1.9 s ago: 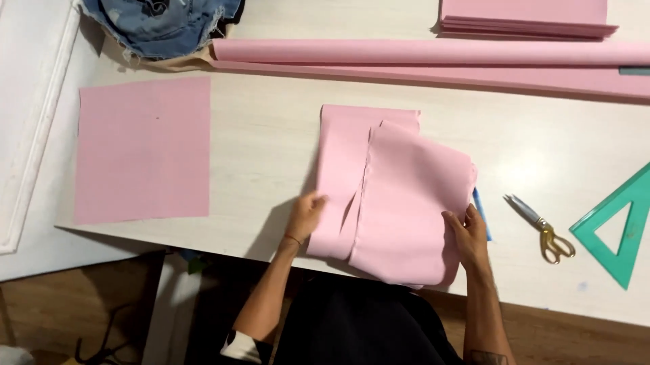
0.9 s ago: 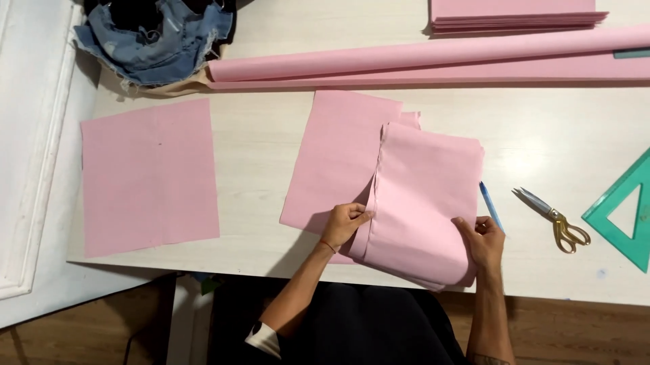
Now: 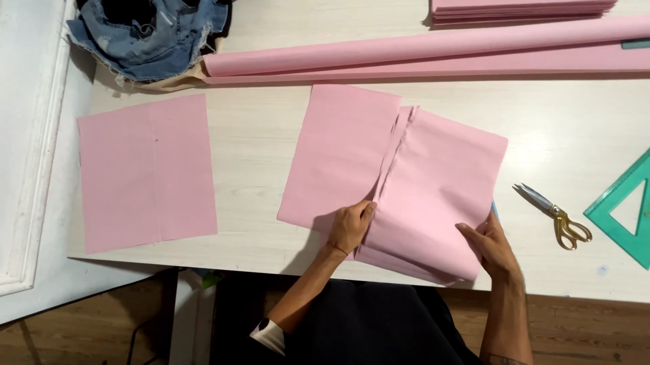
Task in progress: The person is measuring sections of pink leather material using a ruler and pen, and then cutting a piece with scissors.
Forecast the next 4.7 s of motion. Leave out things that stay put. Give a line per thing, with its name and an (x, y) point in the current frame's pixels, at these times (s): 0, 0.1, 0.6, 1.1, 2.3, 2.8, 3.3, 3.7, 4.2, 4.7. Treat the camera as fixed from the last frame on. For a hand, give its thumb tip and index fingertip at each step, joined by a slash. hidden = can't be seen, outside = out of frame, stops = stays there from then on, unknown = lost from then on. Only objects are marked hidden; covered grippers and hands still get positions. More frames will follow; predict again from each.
folded pink leather bundle: (437, 195) (437, 192) (471, 156) (183, 165) (192, 185) stops
pink leather rectangular piece: (339, 155) (339, 155) (338, 156) (357, 167) (330, 155) (359, 170) (370, 174) (369, 175) (371, 175) (374, 180)
left hand: (373, 206)/(370, 211) (365, 202)/(360, 196) (312, 212)/(288, 184) (343, 241)/(324, 208) (293, 215)/(307, 199) (334, 241)/(339, 214) (352, 248)/(356, 226) (352, 255)/(343, 219) (338, 235)/(332, 209) (339, 237)/(331, 204)
right hand: (461, 226)/(478, 202) (466, 224)/(477, 205) (496, 193)/(513, 158) (232, 187)/(241, 153) (390, 242)/(403, 205) (397, 239)/(406, 203) (413, 221)/(417, 199) (403, 228)/(413, 205) (399, 228)/(413, 203) (404, 231)/(415, 204)

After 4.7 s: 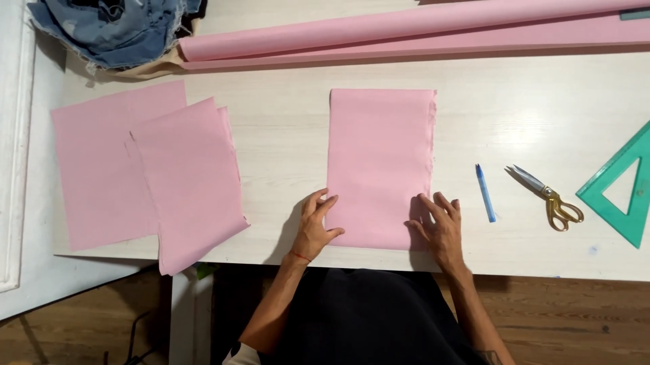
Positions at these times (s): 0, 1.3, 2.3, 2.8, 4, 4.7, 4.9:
green straight ruler: (636, 14) (636, 14) outside outside (399, 180) (390, 182) (392, 180)
blue pen: (485, 193) (485, 193) (485, 193) (485, 193) (485, 193) (513, 168) (514, 168)
left hand: (346, 233)/(337, 198) (352, 207)/(334, 185) (353, 207)/(338, 188) (365, 199)/(351, 184) (332, 193)/(321, 183) stops
right hand: (411, 225)/(423, 197) (616, 54)/(632, 39) (615, 81)/(614, 63) (599, 104)/(601, 101) (427, 221)/(455, 197) (469, 194)/(517, 177) (458, 198)/(490, 179)

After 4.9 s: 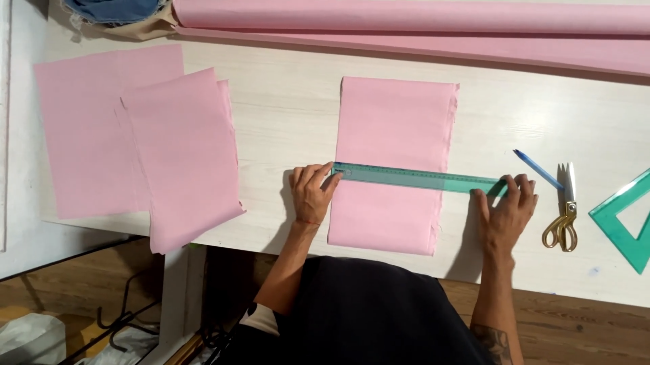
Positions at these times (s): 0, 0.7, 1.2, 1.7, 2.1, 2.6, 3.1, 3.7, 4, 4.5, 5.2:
right hand: (472, 194)/(508, 177) (472, 190)/(513, 178) (472, 192)/(515, 178) (474, 190)/(516, 177) (445, 196)/(468, 181) (411, 201)/(431, 179) (409, 201)/(431, 177) (412, 201)/(436, 181) (414, 200)/(433, 185) (412, 200)/(431, 178) (410, 200)/(431, 179)

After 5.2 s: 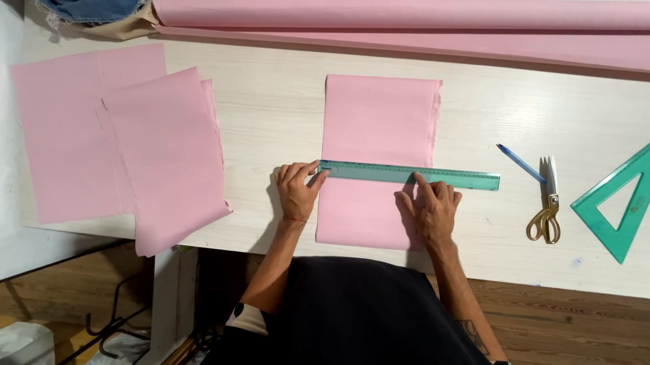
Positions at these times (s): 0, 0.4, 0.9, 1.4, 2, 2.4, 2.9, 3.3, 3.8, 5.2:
pink leather rectangular piece: (377, 161) (377, 161) (377, 161) (377, 161) (377, 161) (377, 161) (377, 161) (377, 161) (379, 158) (293, 170)
green straight ruler: (409, 174) (409, 175) (410, 175) (409, 175) (409, 176) (409, 175) (408, 175) (409, 173) (412, 172) (433, 174)
left hand: (329, 175)/(318, 165) (329, 176)/(319, 165) (329, 175)/(319, 164) (329, 175)/(319, 164) (328, 175)/(319, 164) (329, 176)/(319, 164) (328, 175)/(318, 164) (329, 174)/(319, 163) (366, 248)/(371, 212) (313, 224)/(305, 175)
right hand: (398, 198)/(417, 177) (398, 198)/(417, 177) (398, 198)/(418, 177) (409, 195)/(424, 177) (477, 194)/(488, 187) (470, 192)/(495, 181) (469, 191)/(492, 179) (459, 192)/(471, 181) (408, 201)/(423, 177) (399, 207)/(418, 174)

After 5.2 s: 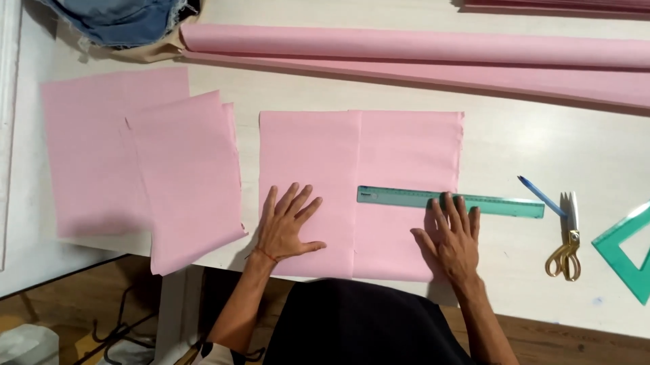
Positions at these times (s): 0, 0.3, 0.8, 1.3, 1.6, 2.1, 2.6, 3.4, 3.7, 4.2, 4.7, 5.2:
pink leather rectangular piece: (308, 194) (306, 192) (301, 192) (303, 189) (301, 182) (302, 177) (303, 182) (294, 193) stops
left hand: (326, 248)/(319, 199) (331, 236)/(323, 186) (354, 178)/(350, 130) (354, 177)/(349, 129) (354, 172)/(347, 125) (358, 159)/(352, 112) (359, 159)/(352, 112) (354, 165)/(347, 119) (354, 164)/(348, 118) stops
right hand: (413, 233)/(434, 200) (414, 232)/(435, 201) (413, 232)/(434, 201) (413, 235)/(435, 203) (416, 231)/(437, 199) (363, 272)/(355, 255) (359, 275)/(353, 255) (359, 282)/(346, 263) (359, 281)/(345, 262) (361, 279)/(345, 261) (360, 279)/(344, 260) (361, 276)/(349, 256)

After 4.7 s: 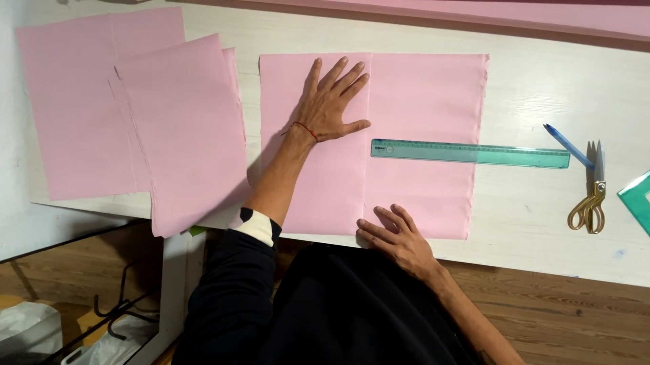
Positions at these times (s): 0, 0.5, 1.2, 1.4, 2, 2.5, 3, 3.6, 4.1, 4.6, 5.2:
folded pink leather bundle: (185, 132) (185, 132) (185, 132) (185, 132) (175, 147) (167, 156) stops
green straight ruler: (469, 154) (469, 154) (469, 154) (469, 154) (469, 154) (467, 161) (460, 158) (381, 169) (364, 177) stops
left hand: (371, 126)/(366, 74) (373, 123)/(367, 72) (372, 126)/(366, 77) (355, 119)/(342, 79) (246, 178)/(236, 161) (278, 180)/(268, 162) (278, 185)/(265, 168) (285, 182)/(260, 154) (295, 182)/(280, 167) (296, 185)/(275, 156) (308, 200)/(277, 153)
right hand: (374, 248)/(358, 229) (375, 245)/(363, 225) (376, 245)/(360, 227) (374, 245)/(361, 226) (480, 179)/(479, 171) (489, 174)/(488, 159) (479, 167)/(474, 157) (398, 176)/(399, 169) (381, 183)/(379, 180) (383, 190)/(379, 179) (383, 208)/(395, 178)

